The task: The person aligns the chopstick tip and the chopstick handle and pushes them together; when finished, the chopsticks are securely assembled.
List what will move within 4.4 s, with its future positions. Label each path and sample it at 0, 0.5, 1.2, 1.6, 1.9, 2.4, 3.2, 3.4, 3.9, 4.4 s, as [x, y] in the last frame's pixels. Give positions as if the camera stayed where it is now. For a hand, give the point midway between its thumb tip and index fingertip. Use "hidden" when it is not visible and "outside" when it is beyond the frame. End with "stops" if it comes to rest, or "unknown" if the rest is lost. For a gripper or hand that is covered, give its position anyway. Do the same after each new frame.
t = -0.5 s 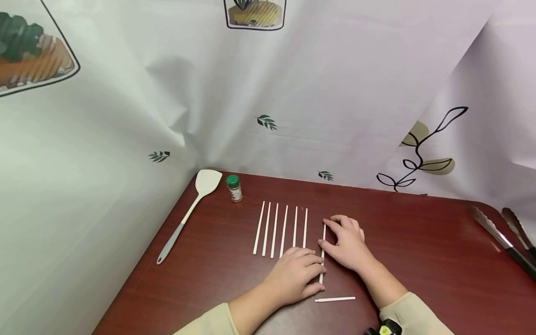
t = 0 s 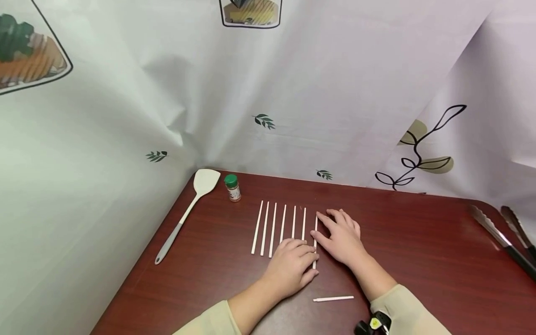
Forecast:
white chopstick tip: [333, 299] [333, 299] [333, 299] [333, 299] [333, 299] [335, 299] [335, 287] [336, 289] [328, 300] [331, 302]
white chopstick handle: hidden hidden hidden hidden hidden [281, 292] [284, 288] [286, 287] [292, 290] [298, 294]
left hand: [316, 269] [314, 265] [313, 265] [314, 270] [310, 277] [291, 291] [285, 294] [287, 292] [295, 296] [299, 302]
right hand: [313, 225] [311, 224] [316, 227] [321, 243] [323, 260] [320, 299] [320, 295] [319, 293] [312, 303] [312, 305]

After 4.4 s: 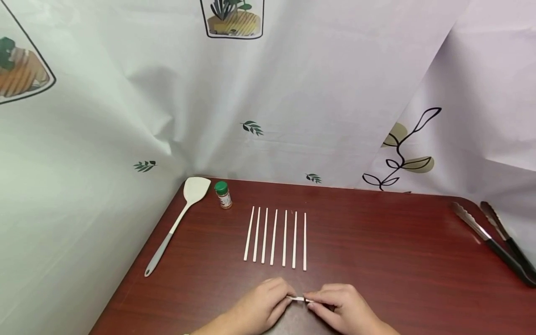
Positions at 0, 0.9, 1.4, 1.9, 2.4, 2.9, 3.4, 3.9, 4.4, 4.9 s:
white chopstick tip: [322, 303] [322, 306] [320, 303] [321, 305] [322, 304] [324, 280] [329, 259] [328, 247] [318, 237] [317, 230]
white chopstick handle: [290, 297] [293, 301] [292, 302] [294, 302] [294, 301] [300, 296] [315, 298] [324, 283] [319, 270] [318, 259]
left hand: [292, 305] [295, 309] [295, 310] [298, 309] [298, 308] [300, 304] [317, 317] [326, 302] [322, 285] [321, 272]
right hand: [304, 307] [304, 311] [304, 312] [304, 313] [305, 313] [323, 283] [330, 254] [325, 241] [315, 232] [314, 224]

